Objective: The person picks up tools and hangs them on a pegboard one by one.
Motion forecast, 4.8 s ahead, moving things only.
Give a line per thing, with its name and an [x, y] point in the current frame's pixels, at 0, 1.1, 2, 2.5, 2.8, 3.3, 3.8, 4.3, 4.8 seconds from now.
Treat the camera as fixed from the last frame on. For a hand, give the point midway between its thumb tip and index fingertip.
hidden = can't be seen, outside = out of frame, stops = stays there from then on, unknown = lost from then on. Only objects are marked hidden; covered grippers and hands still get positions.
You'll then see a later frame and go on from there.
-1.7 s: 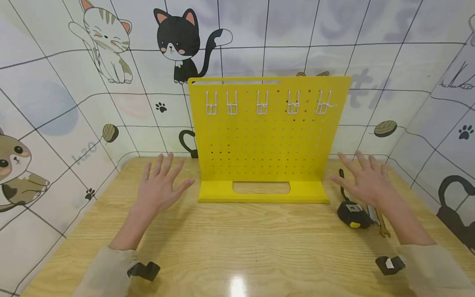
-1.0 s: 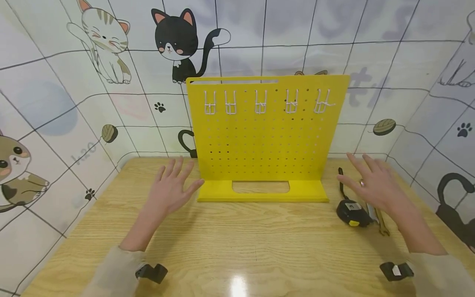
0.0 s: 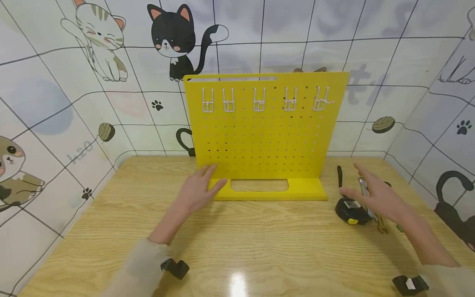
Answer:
black tape measure with strap: [351, 212] [351, 208] [353, 212] [353, 213] [355, 215] [359, 219] [360, 222] [360, 227] [359, 231]
left hand: [224, 172] [250, 177] [287, 182] [302, 189] [308, 196] [325, 203] [337, 207] [344, 204] [349, 197]
right hand: [352, 175] [352, 207] [350, 213] [351, 214] [353, 216] [354, 220] [356, 221] [356, 227] [355, 231]

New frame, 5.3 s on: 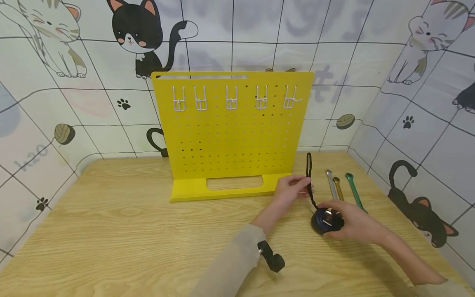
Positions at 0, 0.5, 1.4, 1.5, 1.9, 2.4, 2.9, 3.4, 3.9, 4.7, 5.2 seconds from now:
black tape measure with strap: [327, 220] [321, 218] [301, 204] [299, 203] [289, 198] [277, 194] [265, 187] [250, 180] [236, 178] [207, 174] [203, 171]
left hand: [314, 180] [310, 174] [291, 162] [289, 161] [278, 157] [265, 153] [248, 148] [228, 143] [215, 139] [191, 129] [186, 126]
right hand: [323, 221] [318, 218] [302, 205] [299, 204] [289, 200] [278, 196] [267, 189] [251, 182] [237, 180] [207, 175] [203, 173]

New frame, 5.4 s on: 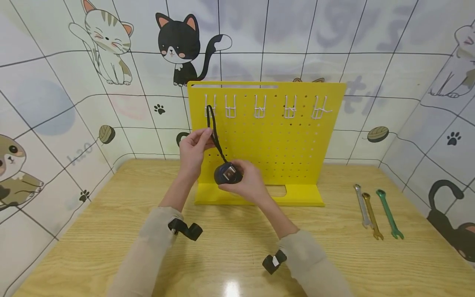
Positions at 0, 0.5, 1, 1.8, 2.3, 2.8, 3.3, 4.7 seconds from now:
black tape measure with strap: [228, 174] [224, 172] [222, 169] [214, 172] stops
left hand: [215, 130] [214, 129] [215, 130] [213, 135] [210, 136] [208, 137] [210, 141] [237, 160]
right hand: [227, 176] [224, 172] [222, 170] [216, 173] [221, 170] [224, 169] [225, 169] [263, 176]

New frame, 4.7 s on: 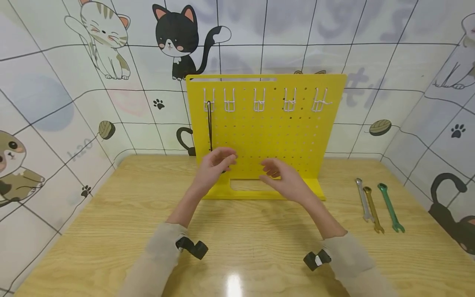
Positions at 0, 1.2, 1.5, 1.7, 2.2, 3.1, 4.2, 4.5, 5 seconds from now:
silver wrench: [363, 199] [363, 199] [363, 199] [363, 199] [363, 199] [373, 199] [370, 196] [370, 198] [367, 199]
left hand: [238, 155] [266, 166] [271, 169] [273, 172] [286, 179] [312, 191] [334, 201] [341, 202] [353, 205]
right hand: [263, 172] [326, 175] [342, 179] [351, 183] [367, 199] [371, 219] [375, 217] [371, 221] [367, 222]

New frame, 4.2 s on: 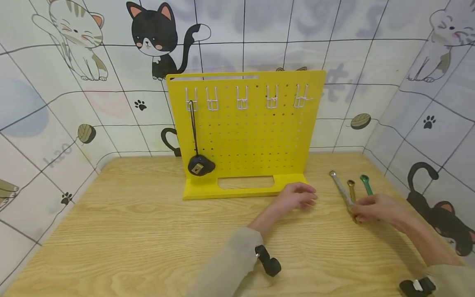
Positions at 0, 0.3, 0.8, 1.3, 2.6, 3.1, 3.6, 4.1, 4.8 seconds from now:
silver wrench: [342, 191] [340, 193] [335, 196] [331, 194] [316, 170] [298, 162] [279, 156] [263, 151] [232, 143]
left hand: [318, 195] [324, 195] [336, 198] [337, 194] [324, 171] [304, 163] [285, 159] [270, 153] [240, 146]
right hand: [357, 208] [353, 212] [349, 213] [345, 217] [327, 199] [309, 191] [290, 186] [274, 181] [242, 173]

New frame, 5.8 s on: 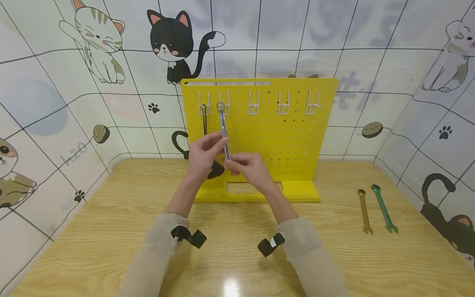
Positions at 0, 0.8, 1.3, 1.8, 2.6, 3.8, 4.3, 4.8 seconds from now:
left hand: [229, 137] [228, 138] [227, 138] [225, 139] [224, 140] [255, 156] [262, 157] [275, 162]
right hand: [229, 162] [226, 158] [229, 157] [231, 156] [239, 154] [273, 162] [295, 170] [322, 176]

